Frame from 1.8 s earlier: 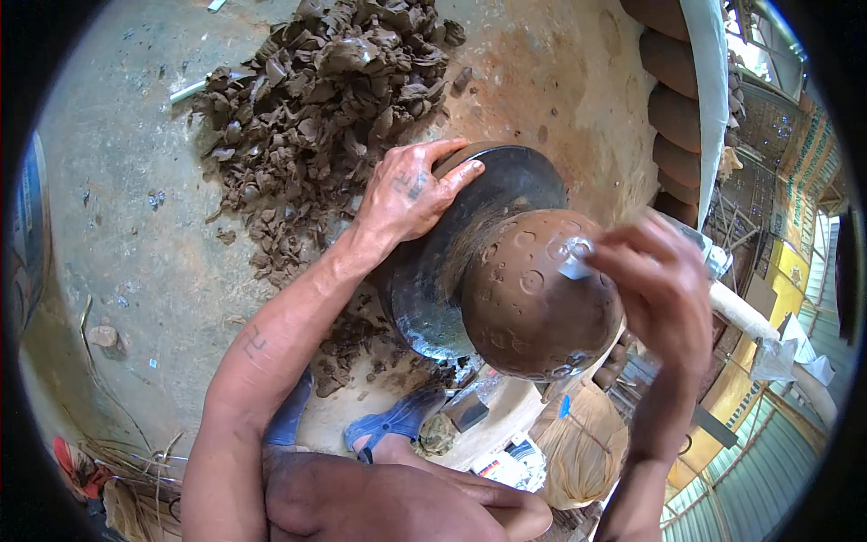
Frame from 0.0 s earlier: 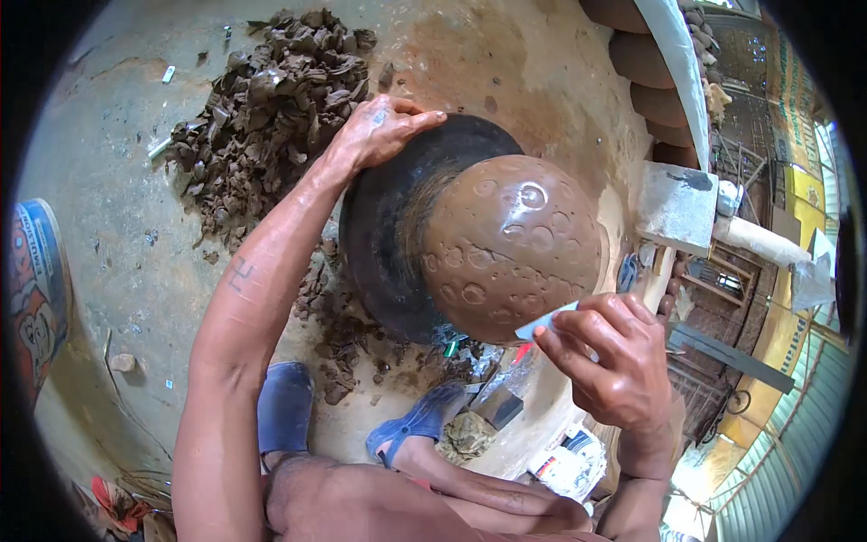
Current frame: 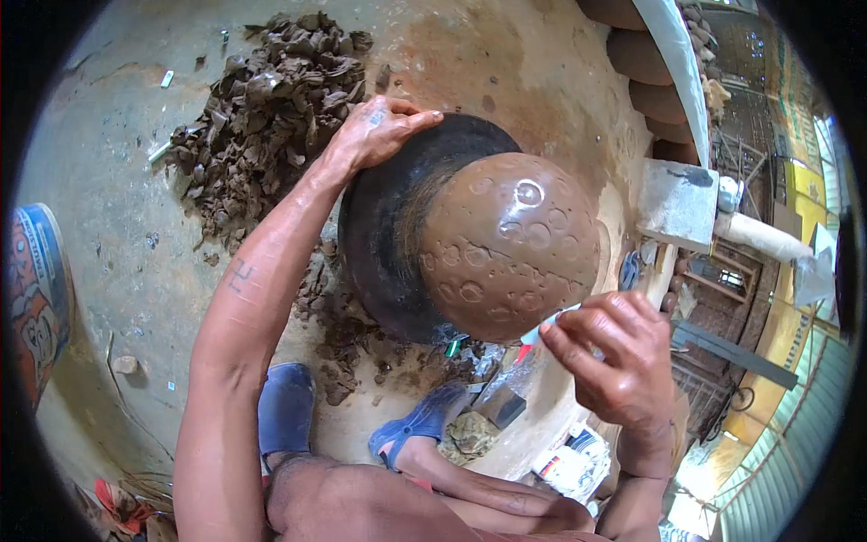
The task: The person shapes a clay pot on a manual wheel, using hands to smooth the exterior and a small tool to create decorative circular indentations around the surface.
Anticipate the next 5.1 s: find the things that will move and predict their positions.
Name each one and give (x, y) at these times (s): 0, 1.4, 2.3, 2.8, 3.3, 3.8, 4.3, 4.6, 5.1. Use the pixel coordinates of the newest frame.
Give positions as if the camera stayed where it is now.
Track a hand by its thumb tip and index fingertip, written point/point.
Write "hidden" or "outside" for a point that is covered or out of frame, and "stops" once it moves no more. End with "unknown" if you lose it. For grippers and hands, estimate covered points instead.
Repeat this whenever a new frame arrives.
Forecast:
round brown clay pot with circular indentations: (509, 247) (471, 227) (458, 206) (446, 186) (424, 158) (422, 160) (439, 190) (444, 191) (446, 188)
black manual pottery wheel: (402, 226) (358, 230) (367, 283) (353, 273) (367, 274) (355, 280) (352, 285) (353, 284) (361, 286)
small pale blue-gray scraper tool: (546, 325) (558, 312) (568, 314) (482, 319) (528, 273) (490, 307) (486, 305) hidden hidden
left hand: (439, 116)/(418, 118) (407, 113)/(384, 123) (335, 172)/(330, 187) (329, 242)/(324, 233) (321, 179)/(319, 165) (314, 172)/(321, 167) (343, 255)/(333, 251) (337, 179)/(332, 176) (347, 239)/(330, 233)
right hand: (565, 338)/(548, 319) (565, 327)/(565, 314) (552, 330)/(574, 322) (461, 337)/(477, 326) (513, 291)/(525, 283) (481, 318)/(493, 313) (480, 305)/(485, 298) (483, 303)/(488, 299) (476, 298)/(479, 296)

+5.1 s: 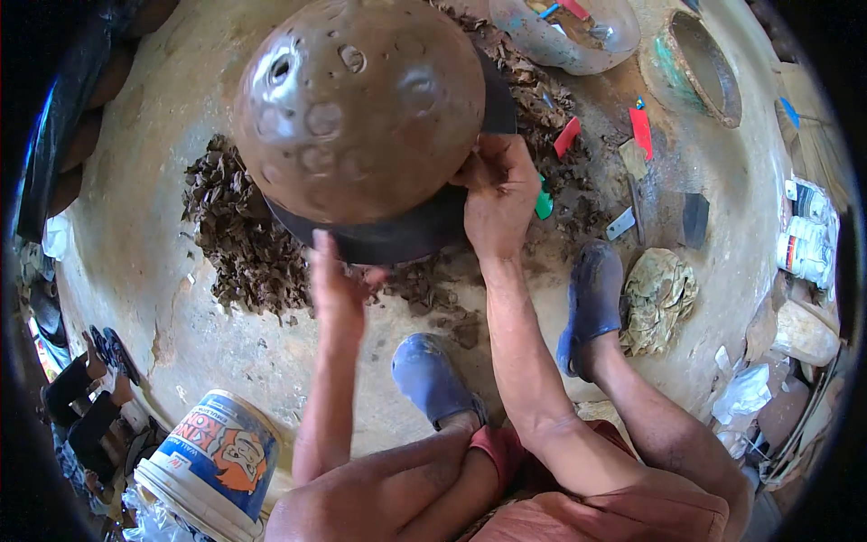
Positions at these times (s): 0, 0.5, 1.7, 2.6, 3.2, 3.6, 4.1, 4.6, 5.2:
black manual pottery wheel: (396, 238) (395, 241) (387, 235) (360, 238) (391, 240) (384, 244) (366, 243) (381, 239) (402, 236)
small pale blue-gray scraper tool: hidden hidden (408, 59) (335, 157) (456, 112) (413, 192) (377, 145) (444, 138) (557, 167)
left hand: (320, 233)/(345, 228) (325, 230)/(347, 228) (291, 216)/(316, 213) (290, 219)/(285, 205) (301, 225)/(302, 217) (320, 241)/(322, 229) (359, 251)/(353, 240) (422, 243)/(412, 240) (307, 252)/(301, 248)
right hand: (471, 151)/(470, 146) (472, 163)/(471, 154) (431, 87)/(423, 59) (354, 187)/(332, 162) (483, 142)/(470, 114) (451, 211)/(441, 189) (412, 171)/(404, 144) (446, 175)/(449, 144) (585, 168)/(572, 144)

